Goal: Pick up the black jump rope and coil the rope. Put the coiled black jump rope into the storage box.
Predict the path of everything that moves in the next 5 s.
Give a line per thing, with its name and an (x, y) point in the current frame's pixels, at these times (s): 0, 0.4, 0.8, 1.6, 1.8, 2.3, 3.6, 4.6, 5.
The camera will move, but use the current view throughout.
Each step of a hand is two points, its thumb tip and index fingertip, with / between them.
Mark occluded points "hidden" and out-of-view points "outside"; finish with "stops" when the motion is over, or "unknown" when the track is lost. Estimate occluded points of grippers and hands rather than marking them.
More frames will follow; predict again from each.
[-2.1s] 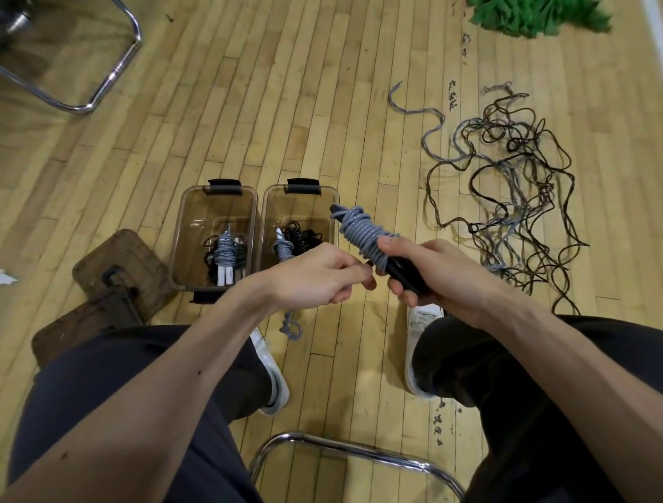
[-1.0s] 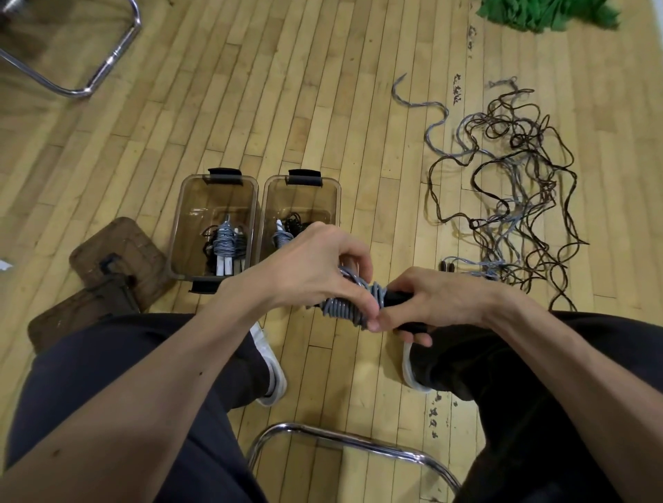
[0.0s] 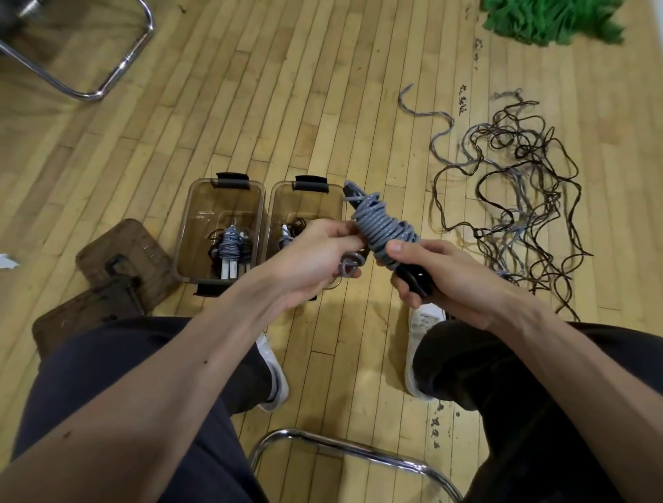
black-handled jump rope with gray cord: (385, 236) (350, 252) (321, 281) (321, 223) (320, 222) (330, 227) stops
black-handled jump rope with gray cord: hidden hidden (450, 288) (450, 288) (450, 288) (450, 288) (506, 243) (373, 206) (350, 216)
left hand: (364, 243)/(384, 238) (353, 239)/(354, 250) (319, 275)/(306, 274) (306, 229)/(311, 232) (307, 232)/(312, 224) (434, 247)/(435, 247) (519, 201)/(518, 198) (365, 102)/(356, 95) (327, 116)/(324, 153)
right hand: (379, 247)/(376, 262) (356, 242)/(348, 277) (318, 275)/(330, 301) (309, 238)/(310, 230) (314, 238)/(311, 232) (452, 238)/(447, 241) (487, 235)/(486, 246) (338, 183)/(329, 215) (321, 208)/(303, 225)

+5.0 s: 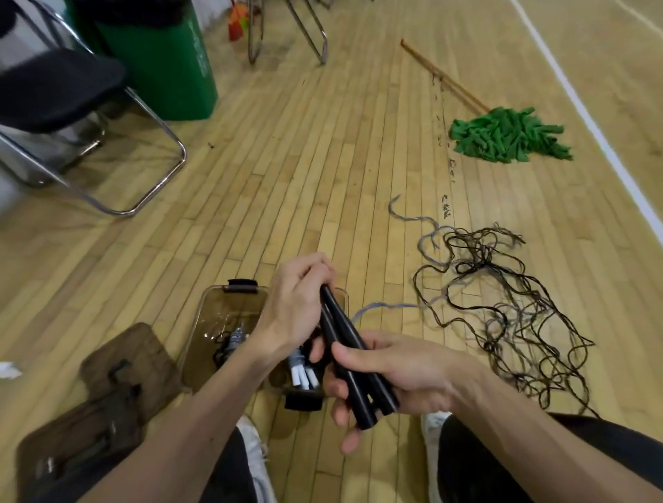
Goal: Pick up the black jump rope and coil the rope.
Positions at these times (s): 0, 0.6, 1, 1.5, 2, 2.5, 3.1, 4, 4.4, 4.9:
black-handled jump rope with gray cord: (350, 351) (354, 333) (370, 307) (397, 316) (381, 391) (374, 407) (374, 379) (463, 276) (426, 312) (354, 398)
left hand: (328, 265)/(326, 291) (318, 247)/(344, 298) (347, 277)/(375, 330) (383, 343)/(385, 337) (370, 377)/(365, 380) (381, 395)/(378, 393) (390, 327)/(371, 372) (369, 328)/(386, 323) (379, 340)/(380, 328) (360, 344)/(358, 350)
right hand: (325, 352)/(309, 363) (341, 361)/(363, 365) (359, 346)/(371, 351) (384, 359)/(396, 362) (385, 425)/(393, 423) (362, 413)/(402, 442) (376, 396)/(408, 427) (460, 277)/(457, 320) (418, 311)/(437, 348) (349, 412)/(384, 428)

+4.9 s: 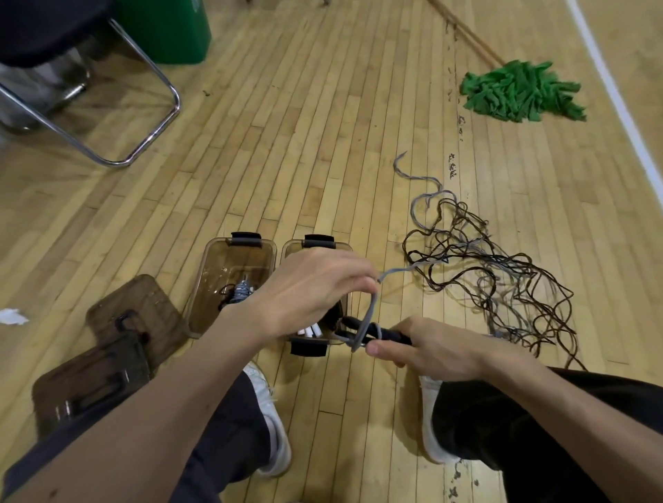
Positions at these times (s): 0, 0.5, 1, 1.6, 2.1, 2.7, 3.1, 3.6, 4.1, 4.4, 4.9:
black-handled jump rope with gray cord: (369, 332) (380, 308) (428, 250) (426, 249) (392, 299) (380, 329) (401, 306) (437, 260) (444, 249) (430, 259) (397, 322)
left hand: (381, 278)/(375, 287) (388, 294)/(385, 304) (397, 259)/(388, 291) (405, 302)/(381, 310) (376, 293)/(376, 291) (396, 300)/(397, 299) (407, 283)/(398, 289) (420, 292)/(392, 322) (394, 289)/(391, 299) (393, 289)/(390, 287) (400, 304)/(395, 298)
right hand: (364, 344)/(396, 360) (379, 326)/(407, 356) (431, 251)/(429, 301) (423, 248)/(427, 287) (384, 301)/(406, 333) (373, 338)/(409, 364) (422, 310)/(427, 356) (415, 307)/(453, 318) (423, 282)/(438, 281) (414, 290)/(426, 295) (392, 353)/(412, 353)

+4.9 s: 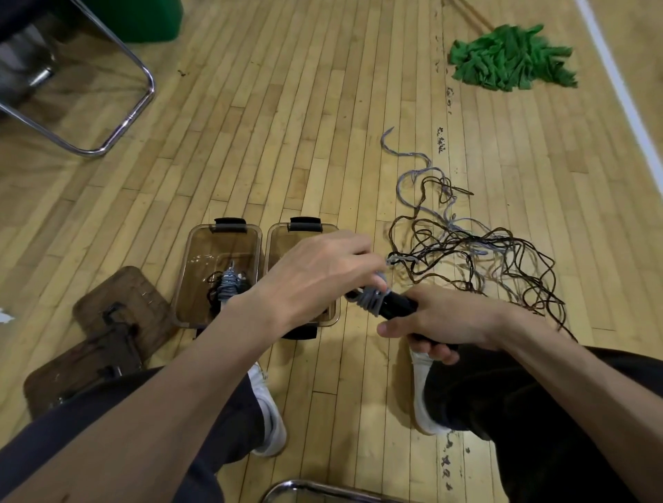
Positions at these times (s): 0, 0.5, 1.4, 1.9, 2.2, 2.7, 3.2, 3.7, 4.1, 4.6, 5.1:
black-handled jump rope with gray cord: (377, 301) (372, 312) (428, 238) (447, 210) (418, 233) (384, 304) (422, 343) hidden hidden hidden hidden
left hand: (379, 282)/(373, 276) (398, 288)/(378, 279) (407, 253)/(382, 302) (393, 267)/(380, 287) (373, 266)/(350, 287) (388, 279)/(371, 276) (474, 292)/(439, 289) unknown
right hand: (373, 332)/(394, 332) (367, 331)/(402, 352) (426, 255)/(435, 291) (432, 220)/(439, 252) (405, 250)/(421, 269) (381, 335)/(398, 329) (432, 394)/(465, 386) unknown

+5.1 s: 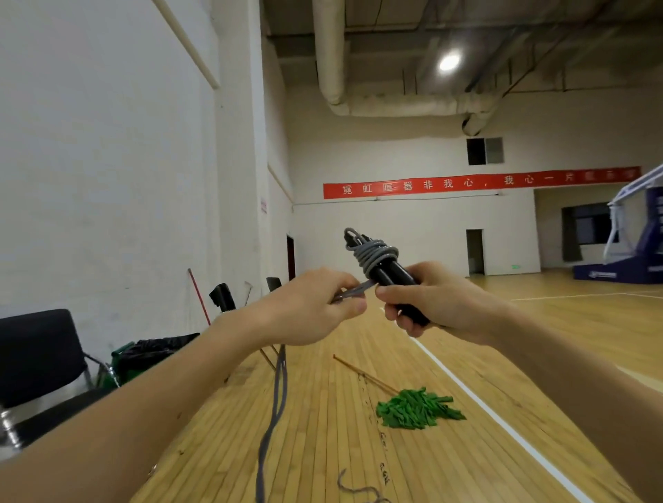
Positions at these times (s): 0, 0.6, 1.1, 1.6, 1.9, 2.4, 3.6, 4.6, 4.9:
black-handled jump rope with gray cord: (380, 263) (375, 325) (333, 391) (337, 313) (351, 278) (385, 274) (338, 354) (329, 279) (352, 269)
left hand: (369, 297)/(364, 311) (375, 315)/(356, 289) (374, 377)/(345, 347) (317, 324)/(310, 328) (350, 287)/(338, 333) (354, 308)/(345, 342) (367, 313)/(347, 305) (324, 298)/(323, 304) (345, 279)/(341, 307)
right hand: (372, 294)/(374, 297) (350, 349)/(359, 351) (356, 440)/(365, 449) (344, 370)/(332, 378) (350, 344)/(332, 328) (364, 306)/(372, 314) (349, 402)/(362, 400) (326, 353)/(320, 340) (341, 307)/(334, 316)

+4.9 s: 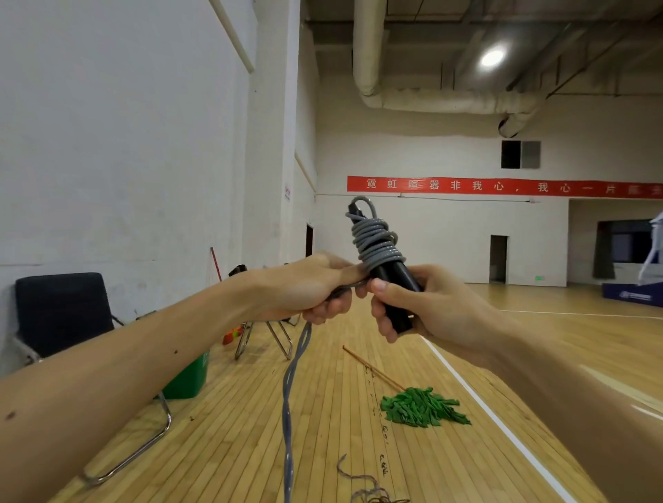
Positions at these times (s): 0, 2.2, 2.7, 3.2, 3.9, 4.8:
black-handled jump rope with gray cord: (380, 254) (355, 277) (356, 262) (355, 264) (398, 273) (335, 356)
left hand: (373, 262)/(365, 291) (322, 288)/(316, 294) (342, 283)/(340, 289) (354, 291)/(356, 311) (376, 314)/(355, 331) (373, 318)/(368, 348)
right hand: (368, 288)/(360, 297) (359, 352)/(343, 334) (342, 311)/(347, 312) (344, 309)/(353, 310) (383, 314)/(385, 312) (355, 409)/(366, 402)

